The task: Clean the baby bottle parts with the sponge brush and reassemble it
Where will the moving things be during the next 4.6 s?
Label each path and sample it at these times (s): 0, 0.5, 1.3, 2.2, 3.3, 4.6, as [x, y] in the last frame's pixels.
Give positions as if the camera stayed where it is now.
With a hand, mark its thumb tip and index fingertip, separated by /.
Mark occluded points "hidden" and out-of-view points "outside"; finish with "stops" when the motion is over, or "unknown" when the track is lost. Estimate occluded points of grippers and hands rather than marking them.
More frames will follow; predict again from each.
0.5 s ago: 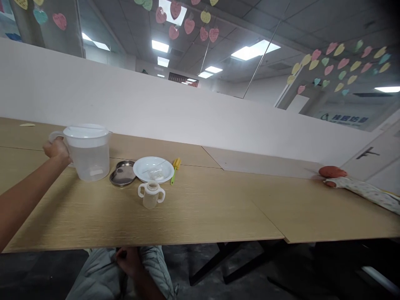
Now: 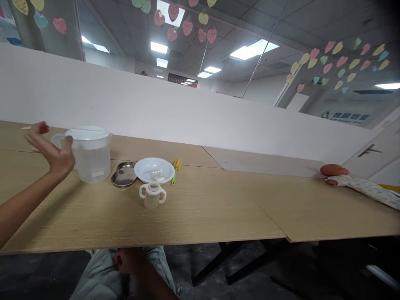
yellow sponge brush with green handle: [177, 166] [177, 166] [177, 166] [177, 166] [177, 166] [186, 154]
left hand: [78, 141]/[52, 124] [146, 168]/[148, 163] [152, 161]/[152, 160] [150, 165]/[150, 162] [159, 170]/[159, 166] [154, 173]/[157, 168]
right hand: [120, 268]/[115, 266] [118, 269]/[114, 265] [119, 264]/[112, 261] [118, 257]/[114, 248] outside/[108, 298] [186, 171]/[186, 169]

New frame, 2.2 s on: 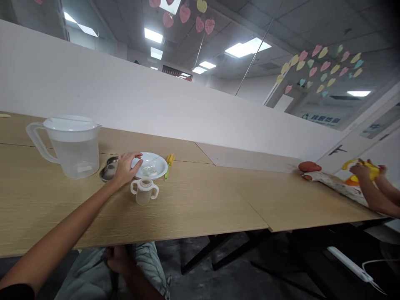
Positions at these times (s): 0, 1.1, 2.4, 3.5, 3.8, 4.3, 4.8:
yellow sponge brush with green handle: [170, 161] [170, 161] [179, 149] [177, 145] [177, 145] [171, 143] [156, 144]
clear bottle nipple: hidden hidden hidden hidden [148, 171] [147, 154] [144, 143]
left hand: [141, 160]/[142, 156] [151, 166]/[151, 161] [146, 168]/[149, 163] [150, 173]/[144, 174] [149, 171]/[144, 172] [150, 152]/[149, 152] [146, 140]/[144, 139]
right hand: [107, 253]/[103, 244] outside/[95, 298] [179, 166]/[179, 164] [178, 164]/[178, 162] [178, 164]/[177, 161] [174, 162]/[173, 160] [168, 164]/[166, 162]

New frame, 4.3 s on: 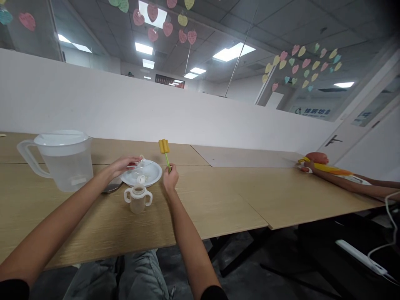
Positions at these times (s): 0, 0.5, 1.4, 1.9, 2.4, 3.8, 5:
yellow sponge brush with green handle: [164, 148] [149, 151] [141, 160] [146, 153] [141, 162] [145, 155] [139, 164]
clear bottle nipple: [140, 162] [135, 151] [132, 151] [138, 163] [138, 155] [113, 174] hidden
clear bottle cap: hidden hidden hidden hidden hidden [134, 176] [122, 164]
left hand: [142, 159]/[142, 160] [137, 149]/[135, 147] [136, 147]/[134, 147] [143, 163]/[141, 158] [142, 154]/[140, 152] [110, 179]/[109, 179] [125, 166]/[124, 157]
right hand: [168, 168]/[168, 165] [162, 170]/[160, 168] [161, 173]/[160, 173] [162, 171]/[160, 170] [160, 174]/[159, 174] [162, 172]/[161, 173] [160, 176]/[161, 179]

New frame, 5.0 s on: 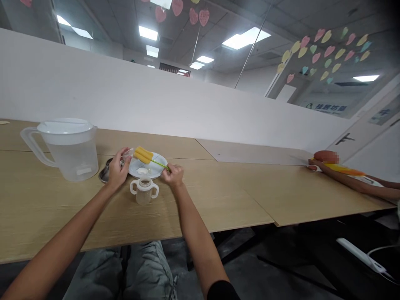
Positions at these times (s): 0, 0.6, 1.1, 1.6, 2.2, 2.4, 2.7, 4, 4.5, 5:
yellow sponge brush with green handle: [144, 156] [141, 164] [158, 147] [152, 150] stops
clear bottle cap: [127, 156] [131, 165] [110, 157] [113, 165] [115, 170] [116, 169] [117, 169] [109, 167] stops
left hand: [130, 157]/[129, 148] [138, 167]/[139, 154] [116, 158]/[106, 144] [116, 165]/[117, 152] [110, 170]/[120, 162] [110, 171]/[120, 161] [111, 168]/[118, 159] [142, 173]/[138, 174] [140, 171]/[138, 172] [144, 168]/[141, 171]

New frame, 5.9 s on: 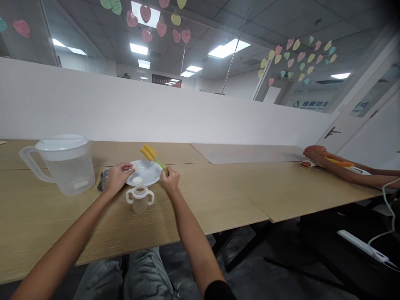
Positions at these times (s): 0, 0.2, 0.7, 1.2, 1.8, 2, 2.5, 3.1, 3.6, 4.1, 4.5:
yellow sponge brush with green handle: [150, 154] [140, 164] [140, 166] [145, 162] [144, 160] [144, 160] [145, 159] [140, 169] [139, 171] [142, 162] [146, 159]
clear bottle straw piece: [132, 168] [126, 168] [124, 171] [111, 178] hidden hidden hidden hidden hidden hidden hidden
white bottle collar ring: [138, 180] [138, 180] [138, 180] [138, 180] [135, 180] [136, 179] [135, 177] [123, 169] [128, 171] [122, 168] [110, 174]
left hand: [135, 169]/[133, 166] [130, 169]/[127, 167] [127, 171]/[127, 165] [111, 179]/[110, 180] [134, 179]/[139, 180] [136, 181]/[139, 184] [137, 180]/[135, 180] [129, 171]/[119, 162] [129, 170]/[130, 163] [126, 171]/[122, 161] [113, 173]/[107, 162]

